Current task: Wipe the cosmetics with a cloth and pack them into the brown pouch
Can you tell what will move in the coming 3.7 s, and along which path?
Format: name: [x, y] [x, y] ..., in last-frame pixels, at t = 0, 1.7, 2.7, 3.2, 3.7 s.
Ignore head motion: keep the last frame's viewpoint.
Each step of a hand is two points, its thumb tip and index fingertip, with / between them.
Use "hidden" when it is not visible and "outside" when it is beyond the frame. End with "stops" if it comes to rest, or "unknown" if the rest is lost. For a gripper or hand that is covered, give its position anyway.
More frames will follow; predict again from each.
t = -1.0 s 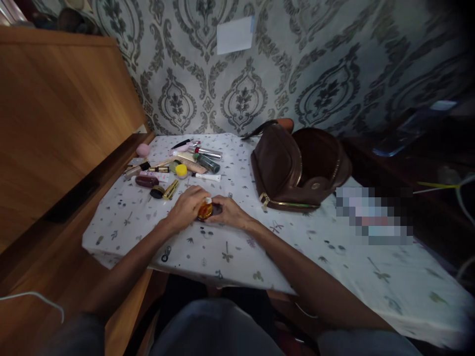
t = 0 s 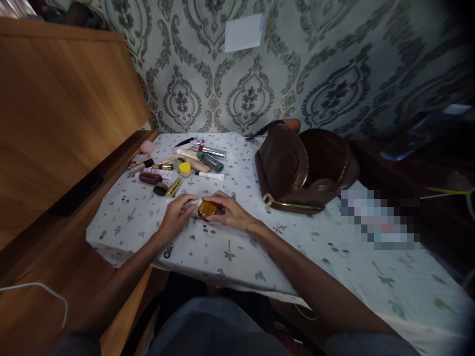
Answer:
round amber and red cosmetic container: [209, 209] [222, 189] [309, 143] hidden hidden
white wiping cloth: [194, 205] [206, 191] [207, 199] [207, 202] hidden
left hand: [195, 205]/[199, 200] [203, 200]/[210, 196] unknown
right hand: [205, 219]/[200, 200] [226, 181]/[218, 188] [305, 153]/[304, 146] [296, 147]/[299, 146] [365, 96]/[340, 115]

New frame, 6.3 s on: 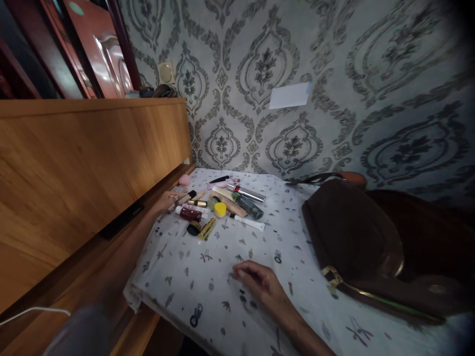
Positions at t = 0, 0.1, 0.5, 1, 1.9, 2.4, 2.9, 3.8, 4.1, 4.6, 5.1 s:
white wiping cloth: [173, 206] [175, 199] [183, 189] [178, 187] [216, 254] [256, 277] [230, 254] [221, 277] [233, 264] [246, 294] [222, 271]
square gold compact with glittery lid: hidden hidden hidden hidden [235, 270] [257, 280] [236, 270] stops
left hand: [179, 198]/[181, 197] [178, 195]/[182, 192] [188, 195]/[179, 189] [185, 193]/[176, 185] [216, 254]/[215, 250] [244, 276]/[261, 278] [224, 257]/[236, 254] [207, 281]/[227, 273] [219, 265]/[237, 257] [226, 289]/[252, 295] [210, 270]/[232, 262]
right hand: [235, 268]/[231, 273] [236, 267]/[232, 273] [235, 265]/[232, 274] [237, 269]/[232, 274] [243, 296]/[246, 247] [244, 297]/[258, 238] [243, 299]/[257, 238] [244, 300]/[252, 241] [245, 300]/[254, 240] stops

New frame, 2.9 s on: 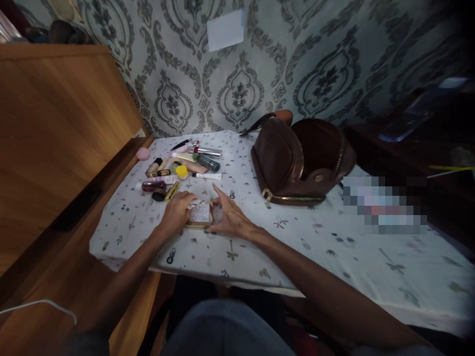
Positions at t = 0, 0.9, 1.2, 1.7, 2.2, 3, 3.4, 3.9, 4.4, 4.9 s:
white wiping cloth: [193, 204] [188, 223] [197, 210] [207, 226] [188, 218] [201, 208] [191, 216] [206, 232] [194, 208] [191, 213]
square gold compact with glittery lid: [200, 214] [201, 213] [202, 214] [202, 212] [201, 214] [203, 215] [208, 208] [208, 212] [208, 213] [207, 216]
left hand: [188, 208]/[198, 203] [177, 230]/[192, 218] [185, 215]/[199, 204] [191, 229]/[212, 225] [178, 221]/[195, 209] [190, 210]/[207, 203] [182, 223]/[197, 207] [189, 242]/[211, 223] [190, 212]/[200, 199] [195, 215]/[202, 206]
right hand: [208, 232]/[213, 184] [209, 232]/[209, 188] [209, 231]/[210, 186] [209, 231]/[212, 186] [209, 232]/[211, 186] [208, 233]/[213, 185] [207, 227]/[213, 189] [211, 225]/[211, 204] [208, 227]/[209, 204] [205, 235]/[205, 201]

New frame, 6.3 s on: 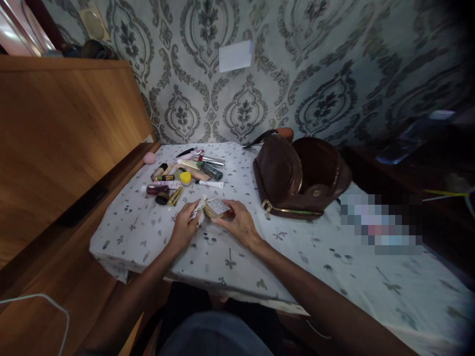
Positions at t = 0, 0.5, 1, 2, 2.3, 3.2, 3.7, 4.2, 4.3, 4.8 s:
white wiping cloth: [199, 209] [202, 214] [199, 213] [202, 217] [201, 210] [199, 216] [204, 226] [221, 213] [223, 222] [194, 230]
square gold compact with glittery lid: [217, 209] [217, 216] [215, 212] [218, 213] [218, 211] [217, 210] [217, 211] [223, 216] [217, 211] [212, 209]
left hand: [199, 211]/[203, 200] [200, 214]/[207, 204] [198, 214]/[202, 204] [201, 219]/[207, 209] [199, 211]/[204, 202] [199, 218]/[203, 208] [203, 228]/[208, 222] [210, 217]/[225, 211] [215, 222]/[229, 221] [188, 234]/[200, 227]
right hand: [211, 219]/[220, 202] [213, 228]/[214, 204] [219, 226]/[214, 201] [224, 227]/[226, 216] [222, 226]/[228, 211] [214, 224]/[230, 210] [215, 224]/[231, 211] [220, 228]/[229, 198] [223, 228]/[230, 197] [210, 224]/[217, 202]

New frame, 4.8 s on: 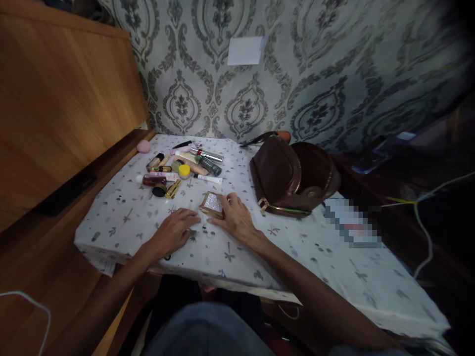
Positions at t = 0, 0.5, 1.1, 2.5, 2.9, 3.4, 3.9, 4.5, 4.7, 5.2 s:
white wiping cloth: [195, 223] [197, 220] [198, 201] [224, 201] [226, 218] [205, 208] [202, 210] [218, 222] [224, 210] [200, 205]
square gold compact with glittery lid: [213, 204] [217, 195] [216, 207] [221, 210] [219, 207] [216, 210] [214, 210] [214, 210] [222, 213] [214, 209]
left hand: [189, 227]/[201, 221] [190, 221]/[197, 222] [196, 201]/[202, 194] [218, 201]/[227, 203] [218, 221]/[229, 222] [200, 211]/[210, 203] [197, 216]/[205, 206] [217, 229]/[223, 222] [221, 214]/[225, 213] [199, 204]/[203, 202]
right hand: [210, 219]/[217, 197] [220, 193]/[215, 197] [219, 213]/[225, 201] [219, 222]/[224, 189] [221, 221]/[220, 189] [217, 223]/[218, 193] [211, 230]/[216, 198] [216, 225]/[220, 194] [215, 227]/[222, 189] [215, 226]/[219, 192]

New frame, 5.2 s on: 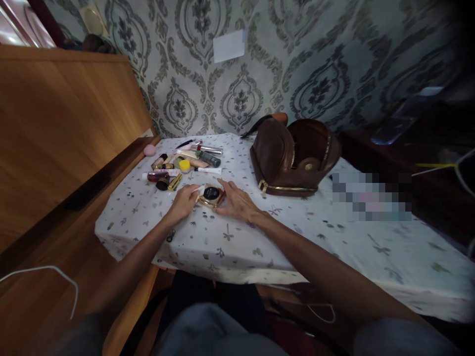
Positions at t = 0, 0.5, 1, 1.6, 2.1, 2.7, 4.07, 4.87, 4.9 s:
white wiping cloth: [199, 193] [199, 192] [206, 181] [218, 194] [196, 189] [193, 192] [202, 191] [213, 174] [213, 171]
square gold compact with glittery lid: [212, 195] [210, 194] [212, 191] [212, 191] [208, 189] [209, 189] [216, 191] [227, 176] [228, 175]
left hand: [197, 192]/[202, 191] [198, 191]/[203, 190] [204, 181]/[210, 181] [208, 204]/[218, 205] [195, 189]/[201, 185] [196, 189]/[199, 181] [204, 193]/[207, 184] [210, 175]/[218, 164] [210, 174]/[217, 163]
right hand: [214, 210]/[216, 179] [214, 209]/[216, 177] [215, 208]/[220, 172] [215, 207]/[223, 170] [213, 207]/[211, 190] [208, 208]/[212, 184] [215, 199]/[215, 184] [224, 179]/[226, 184] [225, 177]/[227, 182]

